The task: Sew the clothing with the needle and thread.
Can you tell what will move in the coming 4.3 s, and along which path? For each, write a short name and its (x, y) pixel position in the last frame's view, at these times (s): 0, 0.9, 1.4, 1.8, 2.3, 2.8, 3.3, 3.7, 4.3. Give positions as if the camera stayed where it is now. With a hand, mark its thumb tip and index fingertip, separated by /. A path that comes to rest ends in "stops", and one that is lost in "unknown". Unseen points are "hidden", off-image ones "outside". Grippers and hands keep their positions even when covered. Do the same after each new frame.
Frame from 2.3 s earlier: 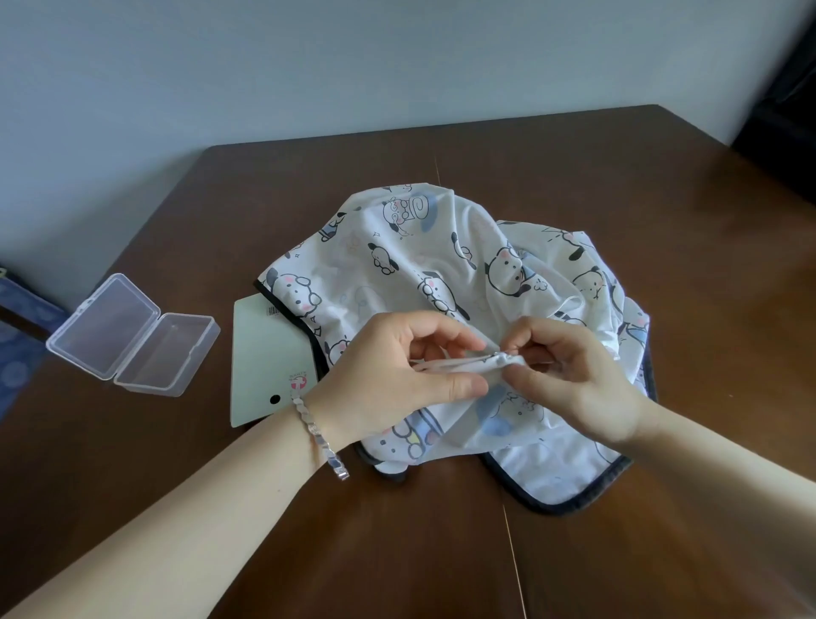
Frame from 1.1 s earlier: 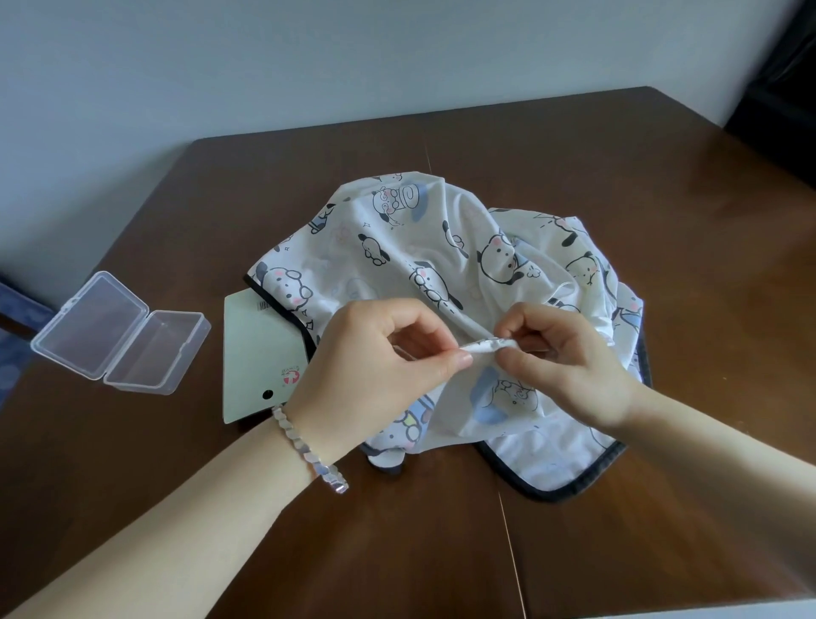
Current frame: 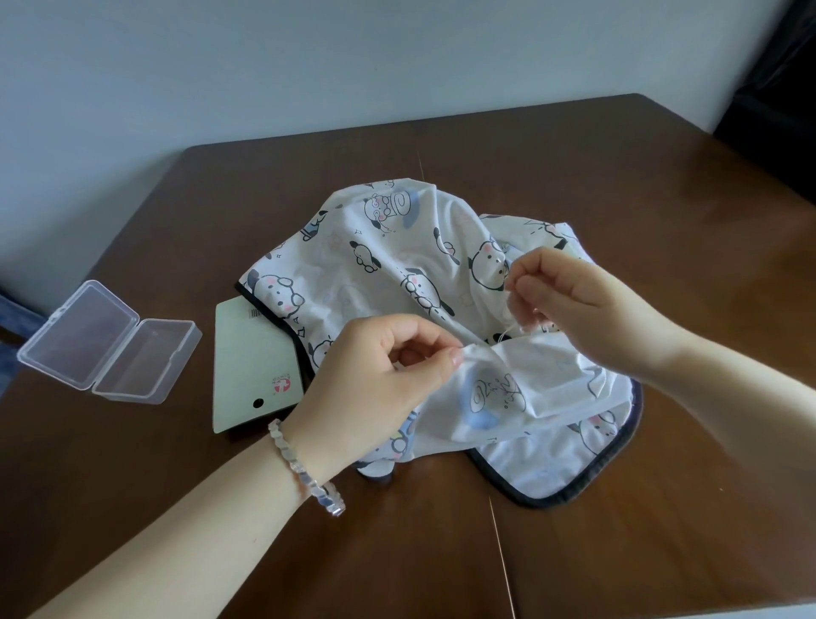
sewing needle with white thread: (509, 287) (471, 341) (469, 357) (475, 359) (462, 353) (463, 352) (460, 330) (480, 294) (508, 248)
left hand: (463, 356)/(471, 356) (454, 356)/(465, 354) (459, 359)/(471, 359) (469, 356)/(482, 356) (468, 362)/(467, 349) (462, 353)/(467, 351) (459, 332)/(460, 335) (465, 314)/(464, 322) (447, 323)/(445, 333)
right hand: (513, 281)/(504, 297) (482, 327)/(466, 330) (479, 335)/(464, 343) (488, 334)/(470, 344) (468, 349)/(453, 342) (461, 369)/(465, 352) (459, 330)/(458, 335) (481, 290)/(480, 298) (533, 259)/(510, 250)

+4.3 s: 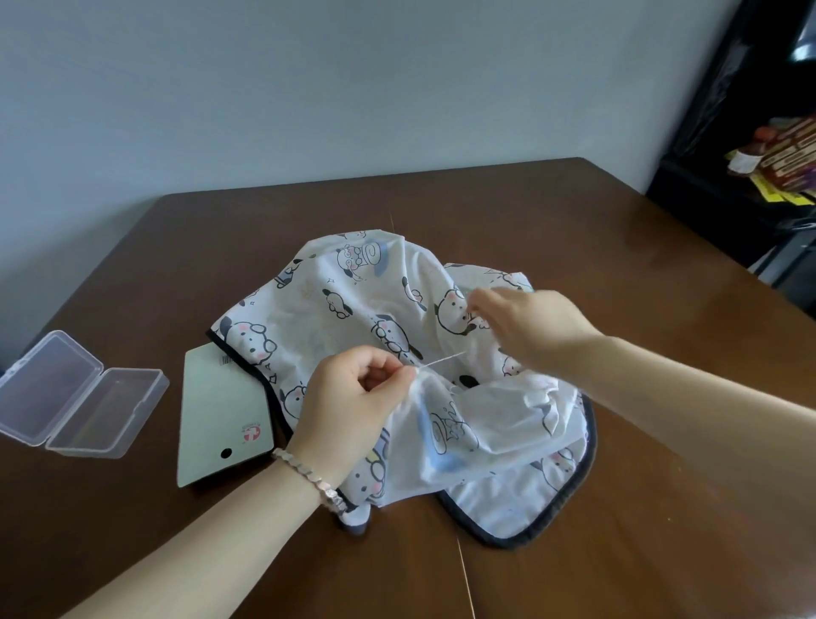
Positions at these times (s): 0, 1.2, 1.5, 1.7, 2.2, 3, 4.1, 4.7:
sewing needle with white thread: (469, 296) (549, 280) (491, 301) (430, 355) (430, 370) (413, 403) (424, 395) (443, 378)
left hand: (413, 368)/(411, 378) (397, 371)/(393, 382) (411, 370)/(404, 379) (418, 379)/(414, 379) (410, 379)/(409, 385) (402, 387)/(409, 389) (413, 389)/(424, 386) (427, 403)/(440, 398)
right hand: (491, 306)/(471, 298) (563, 309)/(567, 317) (481, 313)/(492, 310) (414, 379)/(411, 382) (455, 364)/(433, 381) (423, 413)/(410, 432) (414, 422)/(412, 423) (426, 395)/(414, 408)

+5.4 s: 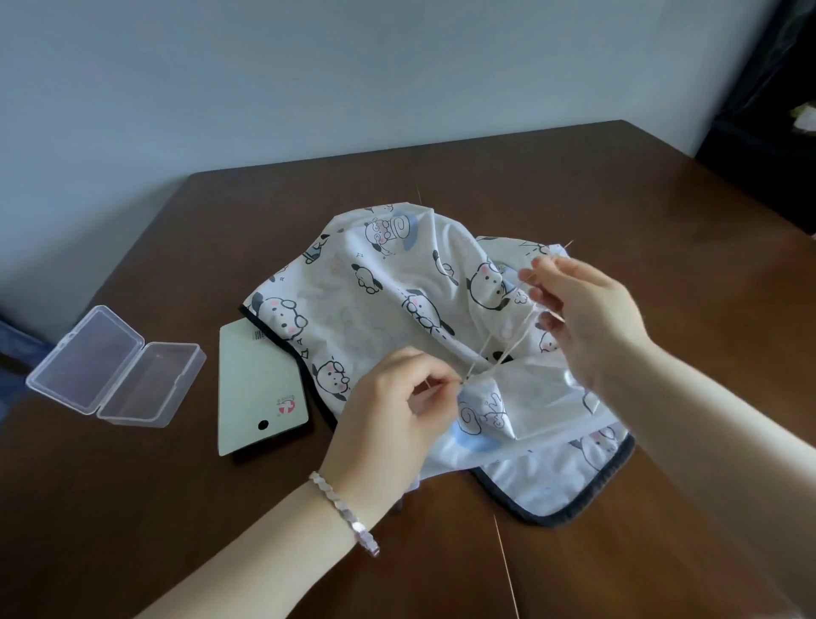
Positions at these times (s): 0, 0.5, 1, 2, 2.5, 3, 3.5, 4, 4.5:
sewing needle with white thread: (561, 250) (482, 233) (500, 271) (476, 302) (468, 322) (459, 357) (459, 371) (460, 363) (453, 348)
left hand: (457, 382)/(458, 389) (436, 351)/(443, 365) (436, 343)/(442, 355) (446, 351)/(456, 357) (445, 376)/(448, 376) (449, 373)/(450, 374) (446, 374)/(457, 377) (466, 370)/(465, 371) (464, 358)/(464, 358)
right hand: (532, 260)/(528, 264) (495, 239)/(487, 247) (482, 271)/(474, 284) (469, 300)/(468, 308) (475, 325)/(465, 339) (464, 338)/(450, 346) (461, 354)/(441, 367) (461, 359)/(448, 369) (457, 353)/(450, 350)

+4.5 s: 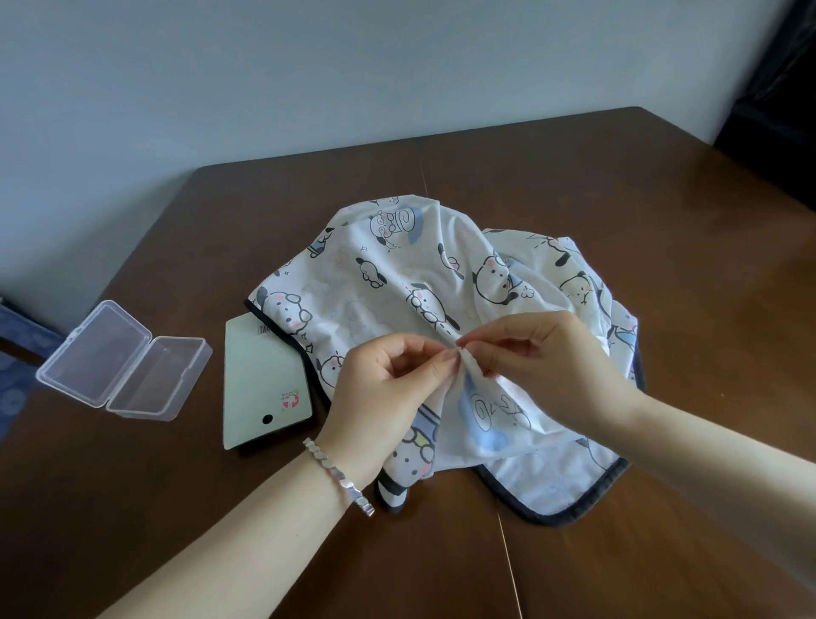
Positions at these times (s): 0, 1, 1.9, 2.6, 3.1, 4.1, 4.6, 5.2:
sewing needle with white thread: (456, 345) (539, 231) (527, 235) (579, 277) (455, 335) (450, 375) (448, 373) (459, 376)
left hand: (467, 355)/(467, 355) (459, 350)/(453, 362) (442, 348)/(435, 356) (434, 354)/(429, 363) (454, 358)/(450, 358) (439, 357)/(440, 361) (443, 363)/(452, 375) (456, 368)/(465, 368)
right hand: (461, 350)/(454, 347) (543, 248)/(525, 250) (526, 239)/(521, 239) (592, 289)/(590, 306) (446, 356)/(442, 364) (454, 383)/(438, 405) (450, 380)/(440, 409) (459, 400)/(448, 396)

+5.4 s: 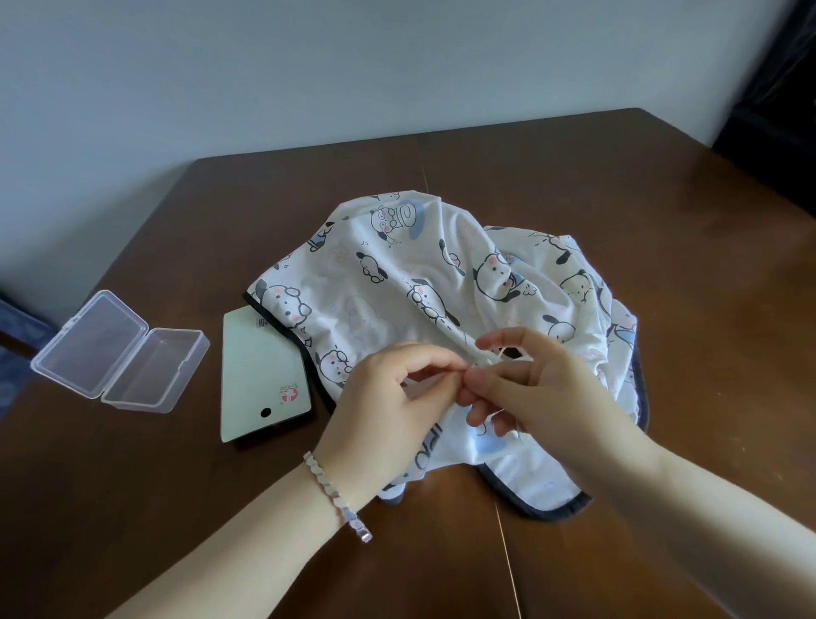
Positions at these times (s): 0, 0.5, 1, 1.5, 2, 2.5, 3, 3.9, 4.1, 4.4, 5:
sewing needle with white thread: (468, 360) (485, 350) (530, 222) (556, 199) (467, 283) (523, 285) (460, 351) (455, 360) (454, 363) (447, 368) (456, 344)
left hand: (461, 375)/(479, 375) (478, 372)/(485, 367) (448, 348)/(457, 358) (428, 345)/(440, 354) (436, 342)/(444, 354) (440, 352)/(452, 362) (443, 361)/(442, 363) (439, 364)/(443, 369) (437, 365)/(445, 364) (441, 371)/(452, 372) (465, 360)/(464, 359)
right hand: (463, 372)/(468, 348) (479, 341)/(477, 351) (522, 242)/(515, 251) (570, 203)/(560, 206) (450, 330)/(455, 339) (527, 274)/(531, 292) (455, 362)/(463, 373) (461, 346)/(458, 362) (458, 350)/(458, 365) (455, 360)/(462, 384) (461, 342)/(449, 343)

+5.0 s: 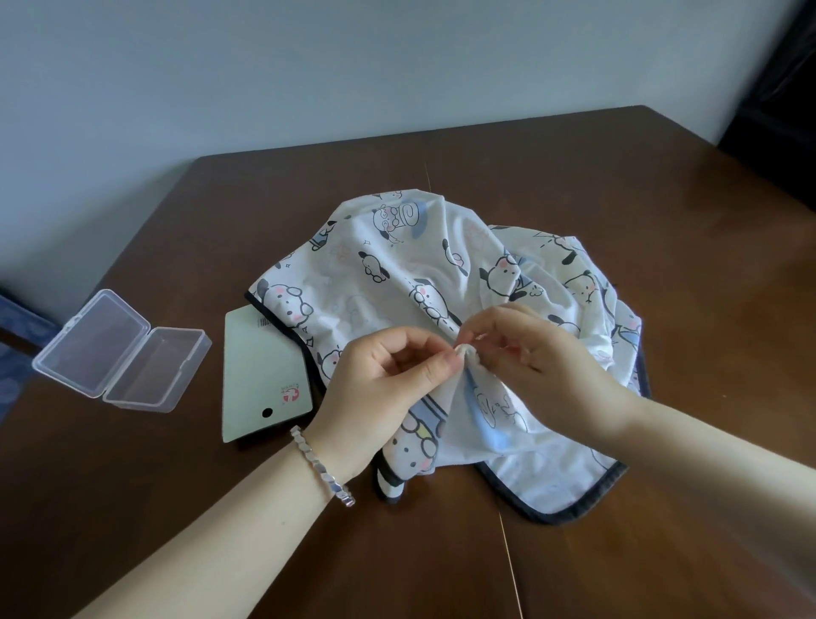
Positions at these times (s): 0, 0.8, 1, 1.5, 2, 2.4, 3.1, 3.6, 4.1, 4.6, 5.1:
sewing needle with white thread: (459, 346) (450, 343) (452, 336) (566, 237) (605, 217) (465, 340) (464, 326) (451, 344) (497, 296) (574, 291) (469, 336)
left hand: (469, 362)/(467, 361) (462, 347)/(463, 358) (460, 345)/(465, 352) (451, 340)/(451, 354) (421, 338)/(422, 347) (437, 337)/(438, 348) (454, 343)/(442, 357) (447, 357)/(444, 365) (432, 345)/(429, 357) (427, 341)/(427, 351) (445, 371)/(441, 367)
right hand: (464, 344)/(453, 345) (450, 347)/(442, 344) (451, 338)/(449, 341) (542, 243)/(535, 253) (624, 215)/(619, 225) (439, 352)/(456, 357) (451, 345)/(448, 340) (445, 354)/(452, 357) (497, 324)/(502, 336) (563, 308)/(578, 322) (453, 361)/(464, 369)

